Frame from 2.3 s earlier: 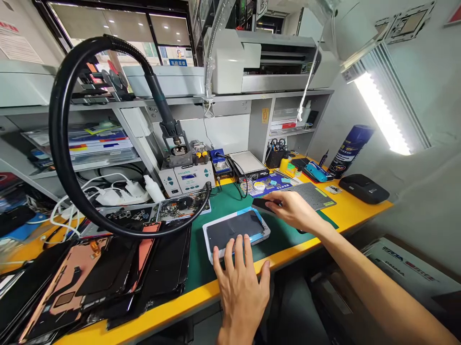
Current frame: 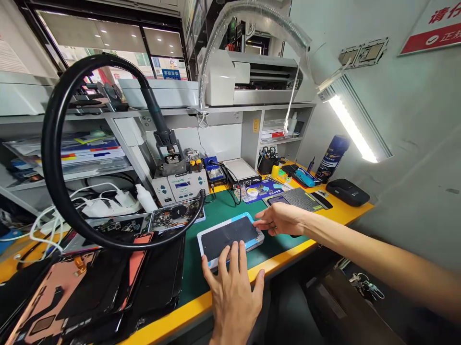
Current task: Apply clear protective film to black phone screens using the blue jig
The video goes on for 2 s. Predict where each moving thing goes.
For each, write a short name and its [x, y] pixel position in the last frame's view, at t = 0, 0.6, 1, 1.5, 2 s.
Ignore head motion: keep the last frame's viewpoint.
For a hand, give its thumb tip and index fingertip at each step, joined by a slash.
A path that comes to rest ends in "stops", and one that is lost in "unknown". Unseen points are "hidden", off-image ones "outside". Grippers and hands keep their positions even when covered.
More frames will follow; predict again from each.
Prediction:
black phone screen with copper-colored back: [228, 237] [228, 236] [228, 235] [232, 231] [238, 230]
left hand: [256, 264]/[245, 243] [256, 265]/[243, 243] [257, 266]/[244, 244] [247, 281]/[241, 265] [243, 277]/[238, 254]
right hand: [261, 219]/[258, 217] [250, 222]/[255, 222] [248, 223]/[252, 222] [251, 218]/[255, 215] [270, 235]/[265, 237]

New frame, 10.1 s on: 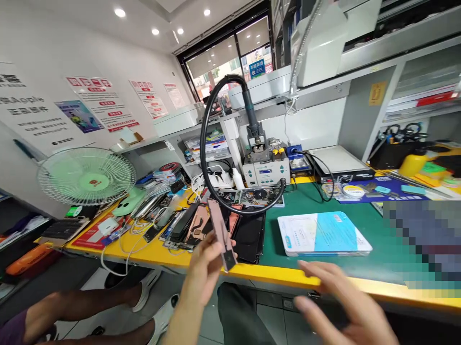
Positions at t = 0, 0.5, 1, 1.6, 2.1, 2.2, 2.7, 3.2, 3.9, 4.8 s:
black phone screen with copper-colored back: [223, 235] [296, 245] [293, 254] [299, 252] [314, 263] [317, 266] [316, 271] [313, 271] [317, 279] [315, 282]
left hand: [220, 241]/[222, 229] [287, 255]/[284, 245] [288, 257]/[289, 251] [297, 261]/[290, 275] [275, 244]/[263, 217] [264, 242]/[262, 219] [260, 256]/[263, 229] [259, 261]/[270, 253] [255, 271]/[267, 273] [256, 274]/[268, 272]

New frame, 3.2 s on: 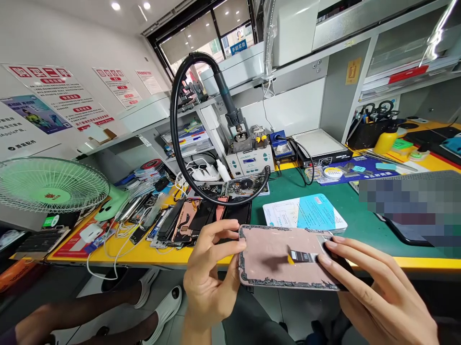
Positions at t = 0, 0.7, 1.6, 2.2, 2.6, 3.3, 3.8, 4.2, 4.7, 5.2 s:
black phone screen with copper-colored back: [290, 258] [293, 265] [291, 267] [287, 262] [296, 208] [296, 210] stops
small white wipe: outside outside outside outside outside outside outside outside [421, 182] [316, 212]
left hand: [236, 255]/[245, 247] [232, 266]/[241, 268] [235, 268]/[243, 266] [242, 267]/[245, 253] [263, 217]/[258, 206] [274, 224]/[274, 211] [282, 223]/[278, 205] [285, 225]/[277, 204] [285, 229]/[282, 215] [286, 234]/[286, 222]
right hand: [345, 268]/[322, 256] [351, 280]/[325, 264] [346, 282]/[323, 266] [337, 268]/[313, 256] [323, 203]/[311, 188] [317, 204]/[311, 192] [371, 193]/[373, 205] outside [437, 179]/[433, 183] [323, 217]/[317, 214]

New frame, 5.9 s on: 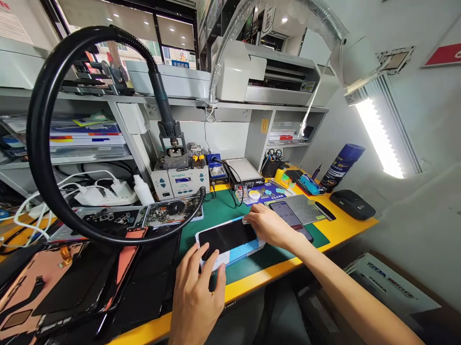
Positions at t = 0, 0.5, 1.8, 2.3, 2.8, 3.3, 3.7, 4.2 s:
small white wipe: [246, 219] [242, 221] [205, 250] [208, 257] [211, 264] [226, 245] [216, 242] [219, 231]
left hand: [220, 266]/[222, 251] [220, 266]/[222, 251] [218, 265]/[219, 255] [216, 273]/[216, 248] [209, 283]/[214, 253] [208, 282]/[209, 242] [207, 284]/[215, 266] [205, 285]/[210, 283]
right hand: [253, 221]/[246, 224] [244, 218]/[246, 224] [207, 247]/[208, 256] [211, 254]/[213, 263] [221, 255]/[221, 265] [234, 243]/[234, 253] [225, 239]/[226, 246] [221, 230]/[224, 237]

